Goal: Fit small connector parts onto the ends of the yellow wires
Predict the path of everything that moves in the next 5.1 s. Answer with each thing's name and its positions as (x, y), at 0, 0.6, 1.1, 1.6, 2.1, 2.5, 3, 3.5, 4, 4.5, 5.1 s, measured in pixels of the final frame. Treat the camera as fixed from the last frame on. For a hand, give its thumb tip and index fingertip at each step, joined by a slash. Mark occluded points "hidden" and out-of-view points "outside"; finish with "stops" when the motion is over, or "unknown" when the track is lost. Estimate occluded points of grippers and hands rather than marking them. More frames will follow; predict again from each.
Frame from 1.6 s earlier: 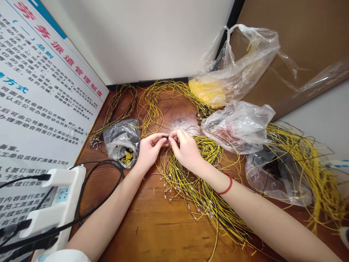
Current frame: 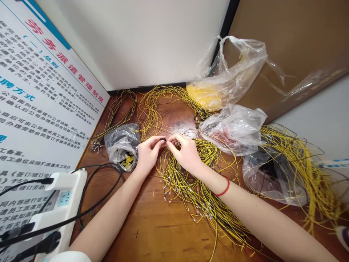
small black connector: (165, 140) (166, 140) (166, 141) (166, 141) (166, 140) (161, 140) (164, 141) (149, 131) (129, 117) (127, 124) (135, 132)
thin yellow and black wire pair: (160, 136) (162, 137) (161, 137) (161, 137) (160, 136) (158, 137) (144, 123) (147, 129) (151, 135) (152, 142) (150, 150)
left hand: (165, 141)/(166, 138) (166, 142)/(168, 139) (166, 142)/(168, 139) (166, 141)/(168, 139) (166, 141)/(167, 139) (164, 142)/(168, 144) (165, 142)/(167, 140) (162, 140)/(161, 138) (126, 118)/(129, 115) (124, 122)/(130, 120) (132, 131)/(138, 125)
right hand: (168, 142)/(168, 144) (167, 142)/(168, 143) (168, 142)/(168, 146) (167, 143)/(168, 145) (168, 143)/(168, 145) (162, 139)/(162, 141) (108, 97)/(112, 101) unknown

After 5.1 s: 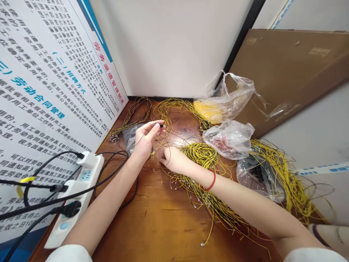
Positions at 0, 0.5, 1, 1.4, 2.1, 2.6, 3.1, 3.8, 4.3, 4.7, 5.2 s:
small black connector: (161, 126) (159, 123) (171, 135) (175, 138) (175, 141) (176, 143) (176, 142) (175, 144) stops
thin yellow and black wire pair: (166, 143) (164, 143) (169, 146) (167, 147) (162, 154) (160, 155) (161, 156) (163, 156) (163, 153) stops
left hand: (162, 124)/(163, 121) (159, 122)/(161, 120) (171, 135)/(173, 131) (174, 140)/(176, 138) (175, 146)/(175, 149) (176, 143)/(175, 141) (177, 142)/(174, 142) (174, 143)/(170, 146) (171, 142)/(168, 146) stops
right hand: (162, 159)/(162, 161) (168, 160)/(163, 160) (174, 138)/(175, 142) (175, 139)/(176, 140) (170, 145)/(165, 145) (176, 143)/(175, 143) (176, 144)/(175, 142) (175, 145)/(173, 144) (178, 143)/(177, 144) stops

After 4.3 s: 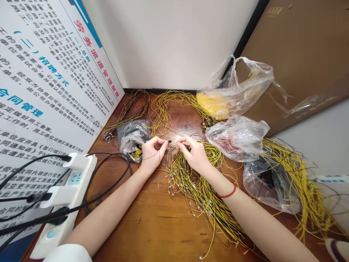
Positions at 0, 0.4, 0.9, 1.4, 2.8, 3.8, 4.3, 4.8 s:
thin yellow and black wire pair: (160, 154) (161, 152) (161, 153) (162, 154) (164, 159) stops
left hand: (169, 142)/(166, 145) (170, 143)/(168, 147) (170, 143)/(168, 148) (171, 144)/(170, 148) (172, 146)/(172, 150) (171, 145)/(170, 148) (172, 145)/(171, 149) (173, 146)/(173, 149)

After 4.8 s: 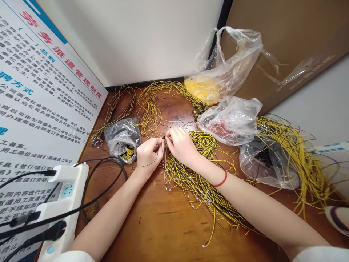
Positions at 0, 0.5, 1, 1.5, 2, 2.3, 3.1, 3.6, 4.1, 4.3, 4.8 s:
right hand: (168, 137)/(166, 140) (168, 137)/(166, 140) (169, 135)/(167, 140) (173, 131)/(173, 135) (169, 133)/(167, 138) (167, 133)/(166, 138) stops

